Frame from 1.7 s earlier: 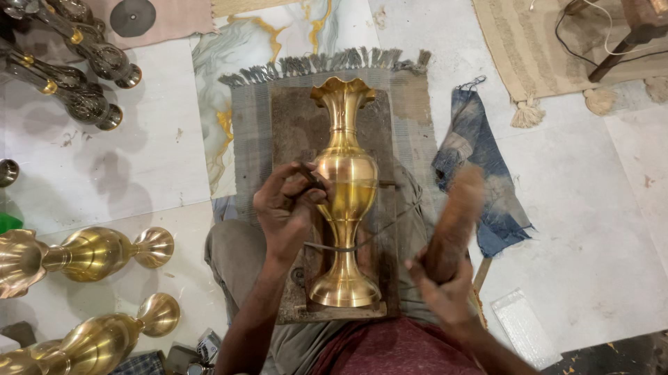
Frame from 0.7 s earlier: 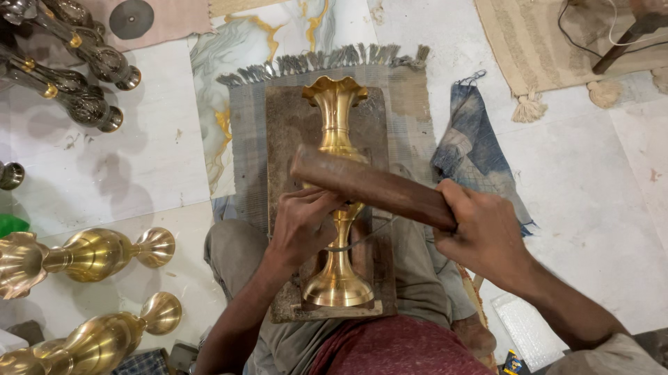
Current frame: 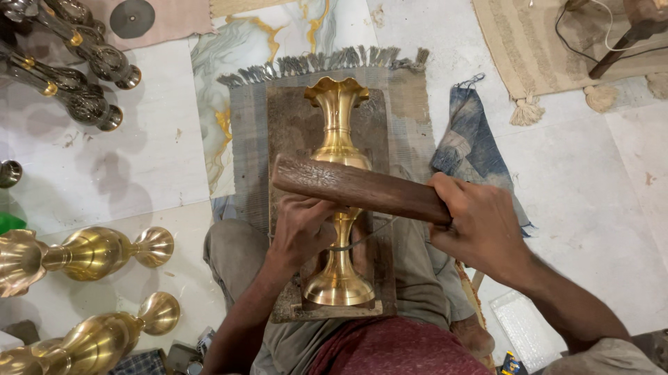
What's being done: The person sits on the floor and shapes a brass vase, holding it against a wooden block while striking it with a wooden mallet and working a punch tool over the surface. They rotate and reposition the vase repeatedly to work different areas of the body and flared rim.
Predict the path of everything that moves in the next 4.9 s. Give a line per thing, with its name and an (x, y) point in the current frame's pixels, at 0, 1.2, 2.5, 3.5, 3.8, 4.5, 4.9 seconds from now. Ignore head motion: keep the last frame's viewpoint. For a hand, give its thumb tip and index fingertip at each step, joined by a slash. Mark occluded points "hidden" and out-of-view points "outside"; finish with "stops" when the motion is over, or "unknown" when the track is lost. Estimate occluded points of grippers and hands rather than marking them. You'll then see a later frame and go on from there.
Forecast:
wooden mallet stick: (361, 191) (345, 209) (307, 156) (257, 169) (290, 159) (292, 162) (270, 177)
small metal punch: hidden hidden (299, 194) (296, 196) (312, 192) (306, 195) (300, 200)
left hand: (328, 209)/(344, 201) (331, 224)/(339, 211) (293, 202)/(288, 182) (292, 202)/(293, 183) (302, 196)/(311, 184) (299, 202)/(305, 189) (299, 203)/(305, 194)
right hand: (438, 223)/(435, 200) (417, 236)/(416, 206) (372, 201)/(366, 178) (355, 182)/(337, 159) (386, 190)/(372, 168) (380, 204)/(373, 179) (370, 187)/(358, 168)

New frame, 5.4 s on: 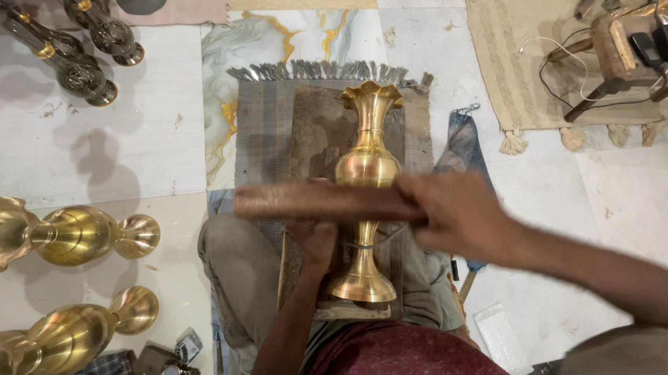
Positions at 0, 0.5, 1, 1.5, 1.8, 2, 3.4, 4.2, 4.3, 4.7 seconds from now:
wooden mallet stick: (329, 202) (308, 348) (366, 347) (439, 222) (448, 197) (447, 193) (455, 207) (462, 203) (426, 204) (458, 225)
small metal punch: (329, 212) (310, 233) (351, 205) (402, 179) (409, 184) hidden hidden (409, 200) (400, 195) (374, 178)
left hand: (330, 194)/(320, 187) (328, 238)/(314, 227) (361, 218)/(354, 196) (394, 188)/(403, 169) (385, 197)/(409, 175) (387, 202)/(405, 182) (375, 214)/(392, 202) (383, 214)/(406, 196) (383, 210)/(398, 191) (382, 191)/(375, 169)
right hand: (419, 224)/(408, 212) (392, 305)/(381, 292) (396, 316)/(408, 289) (424, 266)/(429, 256) (447, 243)/(458, 235) (489, 229)/(494, 217) (481, 236)/(486, 205) (463, 239)/(473, 219) (456, 253)/(462, 235) (405, 248)/(413, 246)

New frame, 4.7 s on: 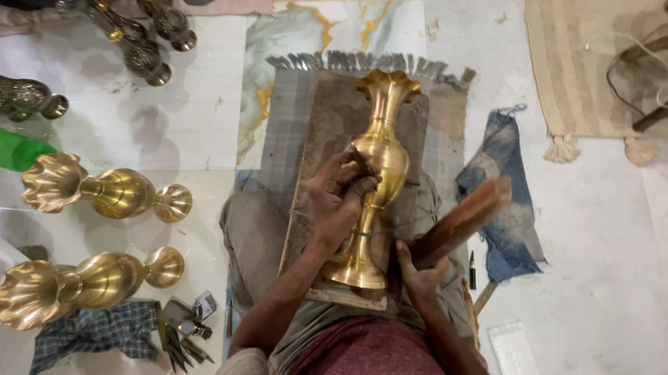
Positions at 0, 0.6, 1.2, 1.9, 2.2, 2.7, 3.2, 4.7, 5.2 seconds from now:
wooden mallet stick: (459, 224) (432, 165) (396, 154) (395, 166) (388, 175) (387, 184) (422, 196) (399, 170) (378, 177)
small metal punch: (363, 162) (385, 176) (383, 185) hidden hidden hidden (381, 183) hidden hidden
left hand: (371, 177)/(365, 153) (367, 182)/(382, 167) (375, 188)/(385, 173) (365, 191)/(383, 182) (364, 191)/(382, 186) (360, 209)/(371, 201) (375, 193)/(376, 182) (357, 190)/(378, 183) (356, 197)/(370, 189)
right hand: (400, 241)/(410, 240) (452, 218)/(467, 195) (480, 209)/(481, 185) (467, 222)/(472, 194) (466, 223)/(471, 195) (459, 228)/(464, 199) (443, 256)/(444, 234) (462, 224)/(469, 199) (452, 227)/(458, 196)

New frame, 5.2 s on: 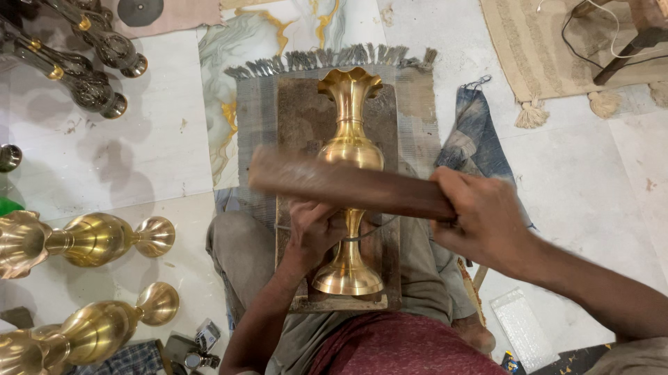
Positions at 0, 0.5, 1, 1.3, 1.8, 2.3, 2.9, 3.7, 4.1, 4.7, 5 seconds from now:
wooden mallet stick: (353, 185) (346, 207) (302, 350) (334, 342) (424, 188) (393, 145) (379, 136) (390, 133) (427, 157) (367, 185) (371, 178)
small metal punch: hidden hidden (296, 186) (306, 176) (356, 176) (359, 179) (360, 179) (368, 182) (380, 190) (370, 186) (364, 184)
left hand: (337, 205)/(348, 195) (345, 205)/(339, 187) (310, 195)/(295, 177) (317, 186)/(305, 163) (344, 182)/(352, 166) (346, 184)/(357, 169) (349, 184)/(357, 172) (340, 192)/(359, 173) (344, 201)/(373, 180) (347, 204)/(360, 191) (333, 183)/(339, 176)
right hand: (435, 223)/(435, 192) (433, 233)/(428, 212) (376, 290)/(360, 283) (377, 293)/(376, 280) (417, 244)/(423, 227) (433, 191)/(438, 167) (440, 185)/(440, 158) (445, 196)/(446, 176) (442, 198)/(458, 188) (452, 210)/(451, 184) (448, 216)/(446, 192)

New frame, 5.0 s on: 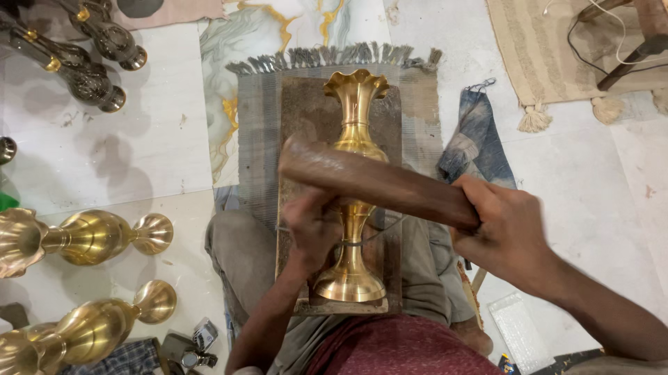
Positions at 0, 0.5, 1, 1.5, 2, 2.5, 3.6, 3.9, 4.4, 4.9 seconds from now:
wooden mallet stick: (379, 184) (389, 146) (352, 180) (352, 191) (368, 186) (372, 157) (343, 185) (343, 194) (334, 210) (340, 210)
small metal punch: (371, 190) (361, 186) (344, 192) (327, 197) (311, 201) (343, 189) hidden hidden hidden hidden
left hand: (339, 188)/(346, 181) (353, 197)/(358, 178) (337, 192)/(350, 184) (331, 212)/(343, 189) (318, 198)/(313, 182) (337, 191)/(342, 181) (334, 209)/(343, 193) (335, 202)/(344, 206) (343, 217)/(343, 210) (337, 211)/(338, 202)
right hand: (457, 226)/(456, 201) (434, 205)/(438, 185) (441, 208)/(444, 192) (452, 217)/(442, 184) (441, 232)/(437, 208) (424, 208)/(431, 183) (433, 218)/(431, 186) (449, 211)/(437, 182) (431, 224)/(415, 195) (446, 236)/(437, 206)

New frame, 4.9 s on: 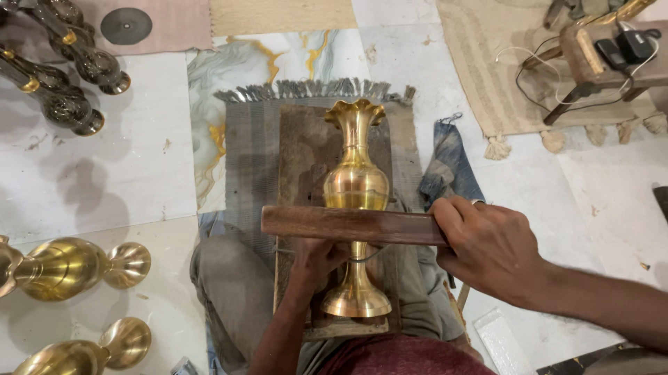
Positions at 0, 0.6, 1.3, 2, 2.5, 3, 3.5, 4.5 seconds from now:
wooden mallet stick: (355, 225) (436, 222) (385, 183) (358, 192) (358, 189) (355, 216) (357, 222) (432, 217)
small metal punch: hidden (353, 191) (354, 202) hidden hidden hidden hidden (312, 269)
left hand: (343, 229)/(346, 220) (351, 203)/(353, 182) (344, 202)/(354, 195) (341, 214)/(352, 201) (336, 225)/(347, 212) (337, 233)/(348, 223) (345, 231)/(349, 233) (332, 287)/(328, 269)
right hand: (455, 245)/(447, 217) (407, 275)/(415, 263) (421, 240)/(425, 219) (441, 233)/(441, 204) (440, 234)/(439, 210) (447, 234)/(433, 207) (460, 242)/(449, 215) (405, 270)/(404, 244)

